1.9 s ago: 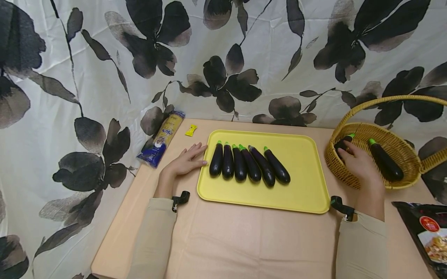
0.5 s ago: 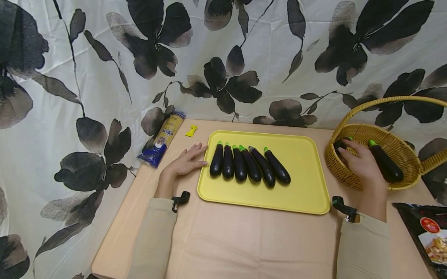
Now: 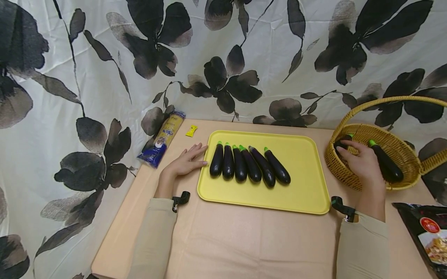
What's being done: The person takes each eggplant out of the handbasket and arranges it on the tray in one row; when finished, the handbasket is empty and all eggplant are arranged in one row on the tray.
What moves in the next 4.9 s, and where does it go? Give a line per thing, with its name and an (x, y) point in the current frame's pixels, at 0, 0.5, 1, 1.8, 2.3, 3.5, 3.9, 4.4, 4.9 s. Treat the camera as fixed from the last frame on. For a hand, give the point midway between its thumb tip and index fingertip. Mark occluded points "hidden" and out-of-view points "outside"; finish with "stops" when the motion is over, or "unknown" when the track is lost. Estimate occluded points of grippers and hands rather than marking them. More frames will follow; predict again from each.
dark purple eggplant with green stem: (342, 144) (344, 144) (345, 141) (354, 140) (360, 150) (313, 149) (300, 155) (289, 166) (289, 167)
right hand: (342, 143) (344, 145) (344, 144) (357, 146) (366, 157) (319, 160) (302, 164) (293, 174) (292, 172)

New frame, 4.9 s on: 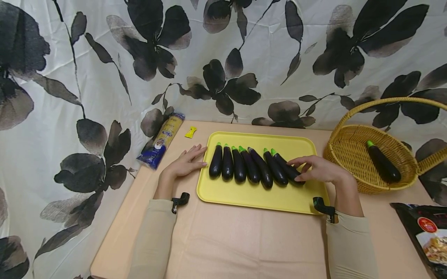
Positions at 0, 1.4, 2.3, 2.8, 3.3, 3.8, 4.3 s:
right hand: (291, 173) (289, 169) (289, 168) (292, 163) (339, 143) (377, 150) (374, 154)

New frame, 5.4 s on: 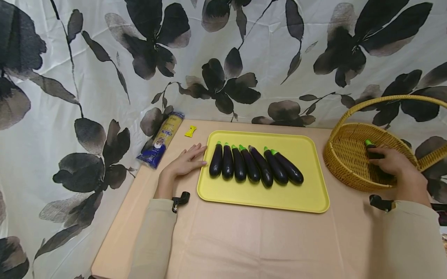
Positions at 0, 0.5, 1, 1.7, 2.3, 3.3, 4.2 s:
dark purple eggplant with green stem: hidden (379, 157) (378, 150) (349, 149) (321, 151) (306, 165) hidden

